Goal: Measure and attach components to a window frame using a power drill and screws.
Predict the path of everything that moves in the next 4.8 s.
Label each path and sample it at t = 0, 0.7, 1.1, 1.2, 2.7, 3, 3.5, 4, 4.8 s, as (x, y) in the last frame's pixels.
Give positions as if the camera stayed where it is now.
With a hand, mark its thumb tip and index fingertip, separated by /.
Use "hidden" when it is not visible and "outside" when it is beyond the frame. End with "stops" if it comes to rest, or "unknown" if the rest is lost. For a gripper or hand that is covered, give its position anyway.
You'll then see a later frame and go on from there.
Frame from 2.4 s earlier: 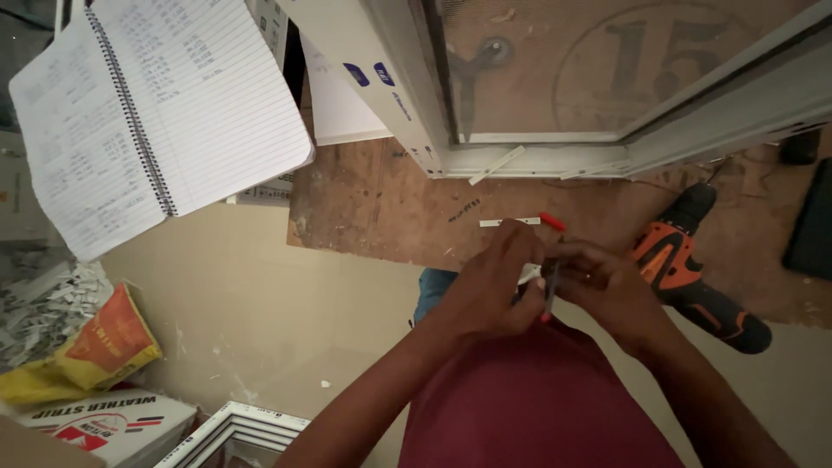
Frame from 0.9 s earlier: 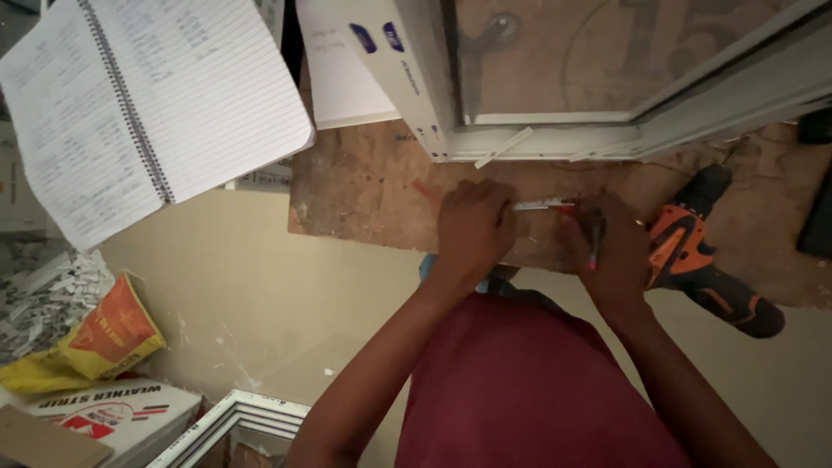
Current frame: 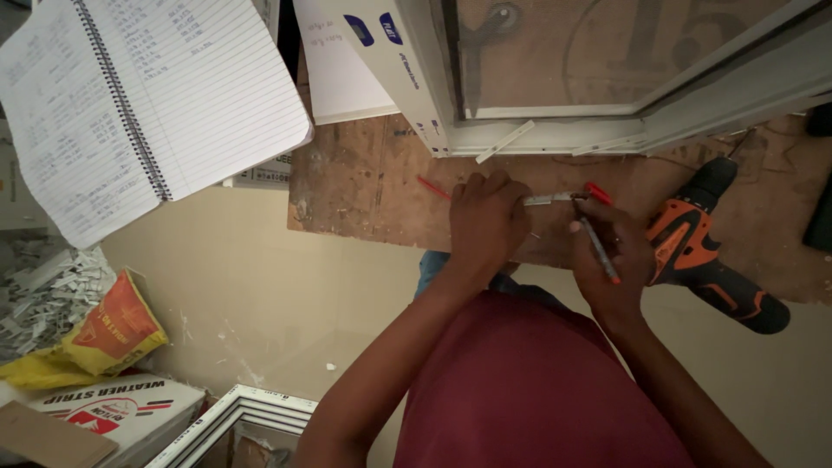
white tape measure: hidden hidden hidden hidden hidden hidden hidden (450, 231) (407, 214)
grey pen with red end: (597, 243) (605, 228) (608, 227) (607, 226) (588, 223) (588, 223) (592, 223) (627, 252) (707, 240)
small white plastic strip with holes: (549, 200) (551, 200) (550, 198) (550, 198) (547, 199) (547, 200) (548, 200) (520, 198) (520, 198)
left hand: (520, 207)/(526, 194) (521, 203)/(528, 190) (521, 205)/(527, 189) (520, 204)/(528, 189) (522, 203)/(526, 191) (526, 204)/(527, 191) (526, 206)/(528, 192) (473, 215)/(470, 191) (597, 213)/(605, 198)
right hand: (579, 222)/(587, 204) (573, 215)/(575, 205) (573, 215)/(575, 205) (571, 215)/(571, 204) (555, 214)/(556, 202) (555, 215)/(557, 202) (558, 216)/(558, 205) (598, 244)/(597, 235) (675, 227)/(687, 219)

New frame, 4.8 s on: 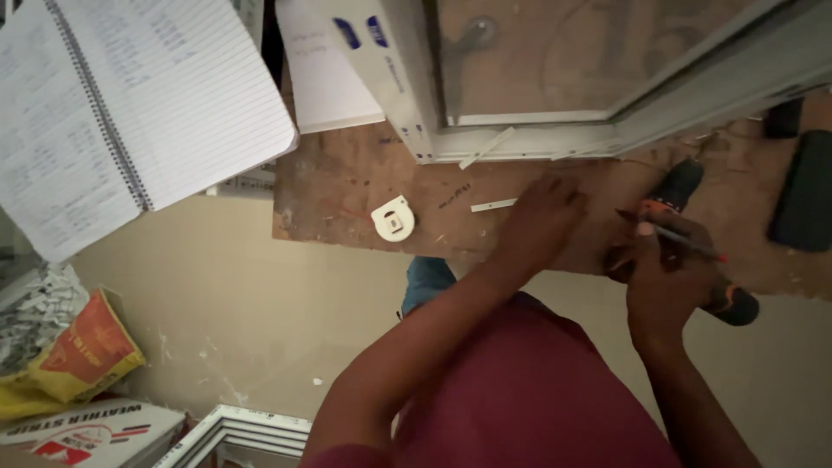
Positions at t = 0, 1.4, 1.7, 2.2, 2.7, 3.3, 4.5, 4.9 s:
grey pen with red end: (673, 237) (566, 219) (562, 214) stops
small white plastic strip with holes: (498, 204) (509, 203) (517, 187) (532, 159) stops
left hand: (572, 216)/(579, 201) (489, 219)/(501, 194) (501, 188)/(517, 154) (506, 178)/(524, 149) (506, 169)/(519, 152) stops
right hand: (644, 225)/(655, 217) (583, 218)/(603, 185) (564, 176)/(555, 141) (556, 169)/(549, 145) (556, 169)/(551, 145) (535, 235)/(534, 216) (721, 133)/(729, 119) (710, 136)/(723, 113)

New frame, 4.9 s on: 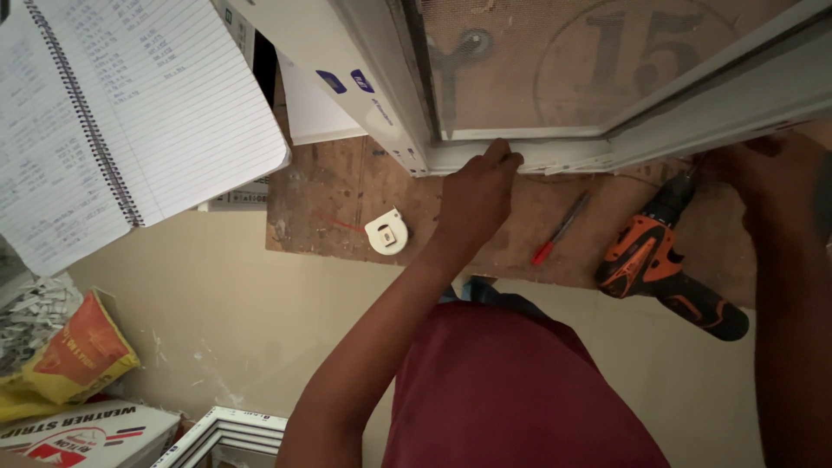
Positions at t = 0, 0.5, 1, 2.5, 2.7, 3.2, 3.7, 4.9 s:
orange and black cordless drill: (646, 256) (634, 256) (632, 294) (441, 192) (413, 194) (453, 191) (466, 188) (473, 186)
right hand: (707, 147)/(720, 124) (647, 299)/(689, 215) (643, 342)/(685, 294) (578, 232)/(614, 187) (574, 229)/(608, 186) (576, 231)/(616, 188) (578, 221)/(616, 172) (569, 220)/(603, 168)

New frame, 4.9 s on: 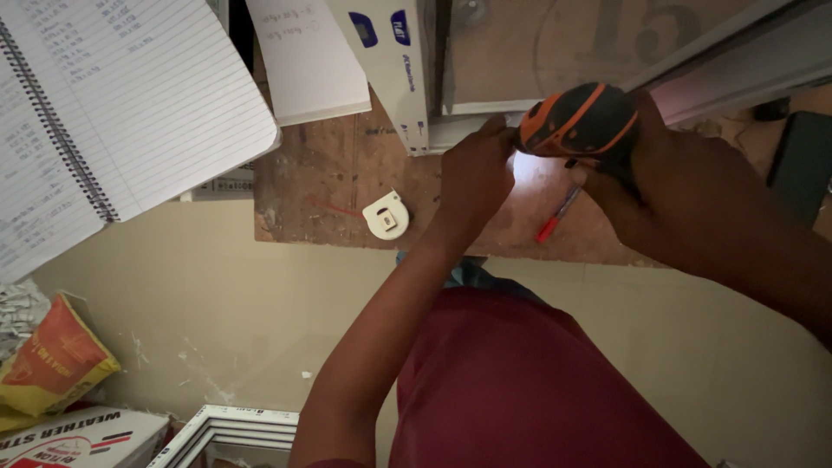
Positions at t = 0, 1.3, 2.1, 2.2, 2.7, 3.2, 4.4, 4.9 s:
orange and black cordless drill: (584, 125) (584, 116) (735, 192) (732, 194) (675, 208) (670, 214) (559, 122) (551, 115)
left hand: (506, 150)/(519, 144) (504, 146)/(516, 138) (512, 148)/(527, 122) (505, 154)/(517, 115) (467, 173)/(472, 139) (461, 187)/(447, 144) (469, 155)/(474, 135) (469, 157)/(474, 136)
right hand: (590, 187)/(622, 132) (597, 175)/(627, 113) (731, 241)/(754, 211) (728, 241)/(762, 205) (700, 252)/(707, 210) (676, 263)/(686, 186) (542, 170)/(550, 137) (534, 162)/(554, 130)

